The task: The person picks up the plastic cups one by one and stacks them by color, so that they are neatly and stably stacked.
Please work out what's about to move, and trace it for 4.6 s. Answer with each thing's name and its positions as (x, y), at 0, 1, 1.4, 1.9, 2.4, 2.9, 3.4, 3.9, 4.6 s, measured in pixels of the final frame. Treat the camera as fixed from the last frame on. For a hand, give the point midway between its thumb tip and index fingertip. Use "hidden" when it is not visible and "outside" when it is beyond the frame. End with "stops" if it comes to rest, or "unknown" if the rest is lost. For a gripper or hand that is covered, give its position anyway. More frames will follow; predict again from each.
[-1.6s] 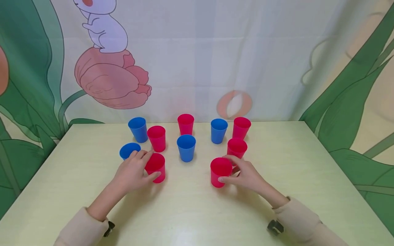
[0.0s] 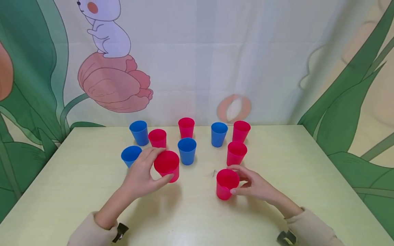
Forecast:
red plastic cup: (227, 184) (227, 185) (227, 185) (227, 187) (226, 190) (226, 191) (225, 192) (225, 193) (226, 190)
red plastic cup: (167, 166) (188, 165) (200, 166) (214, 165) (222, 168) (224, 170) (227, 174) (228, 179) (229, 179)
left hand: (172, 160) (191, 159) (201, 160) (214, 159) (221, 160) (223, 162) (225, 167) (226, 172) (223, 159)

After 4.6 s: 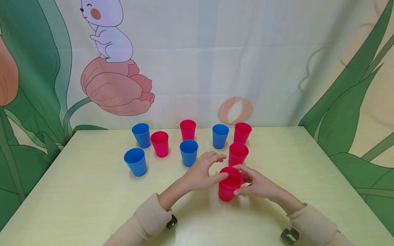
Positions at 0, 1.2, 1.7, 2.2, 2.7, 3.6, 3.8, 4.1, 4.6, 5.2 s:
red plastic cup: (238, 153) (238, 153) (238, 156) (238, 156) (239, 154) (237, 148) (236, 148) (234, 147) (234, 150) (234, 160)
left hand: (225, 163) (231, 147) (235, 149) (236, 149) (237, 147) (235, 140) (235, 139) (233, 138) (233, 142) (233, 152)

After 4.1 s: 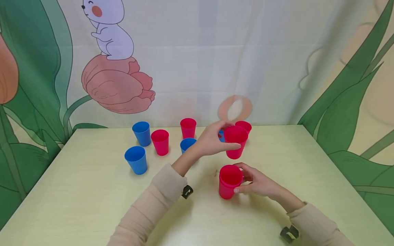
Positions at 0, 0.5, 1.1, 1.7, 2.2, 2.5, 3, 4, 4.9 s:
red plastic cup: (235, 142) (235, 145) (235, 155) (234, 162) (233, 169) stops
left hand: (234, 134) (234, 137) (234, 147) (233, 154) (231, 162) (231, 166) (231, 149) (238, 127) (238, 124)

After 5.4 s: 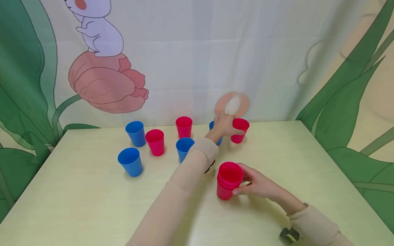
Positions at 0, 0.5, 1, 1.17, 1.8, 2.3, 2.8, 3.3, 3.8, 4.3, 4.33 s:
red plastic cup: (239, 131) (241, 132) (242, 133) (242, 133) (243, 132) (242, 130) (239, 130) (236, 128) (234, 130) (230, 136) (230, 137)
left hand: (236, 125) (238, 127) (239, 127) (240, 128) (240, 126) (239, 123) (236, 123) (234, 121) (232, 122) (227, 131) (227, 131)

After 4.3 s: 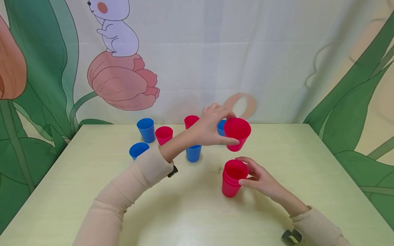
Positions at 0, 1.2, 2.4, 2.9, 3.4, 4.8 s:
red plastic cup: (237, 134) (233, 154) (236, 168) stops
left hand: (234, 129) (229, 147) (233, 160) (232, 162) (224, 156) (168, 139)

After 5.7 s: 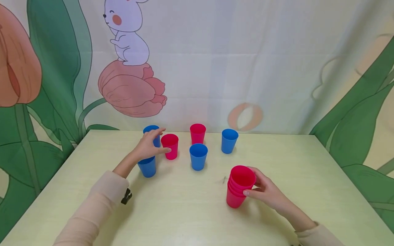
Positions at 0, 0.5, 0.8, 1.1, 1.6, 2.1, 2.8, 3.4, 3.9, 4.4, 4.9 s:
red plastic cup: (170, 146) (170, 146) (170, 146) (170, 146) (171, 147) (173, 144) (173, 141) (175, 139) (178, 137) (185, 137) (194, 138)
left hand: (170, 138) (172, 138) (172, 139) (172, 140) (173, 140) (174, 137) (173, 134) (175, 133) (178, 131) (184, 132) (190, 133)

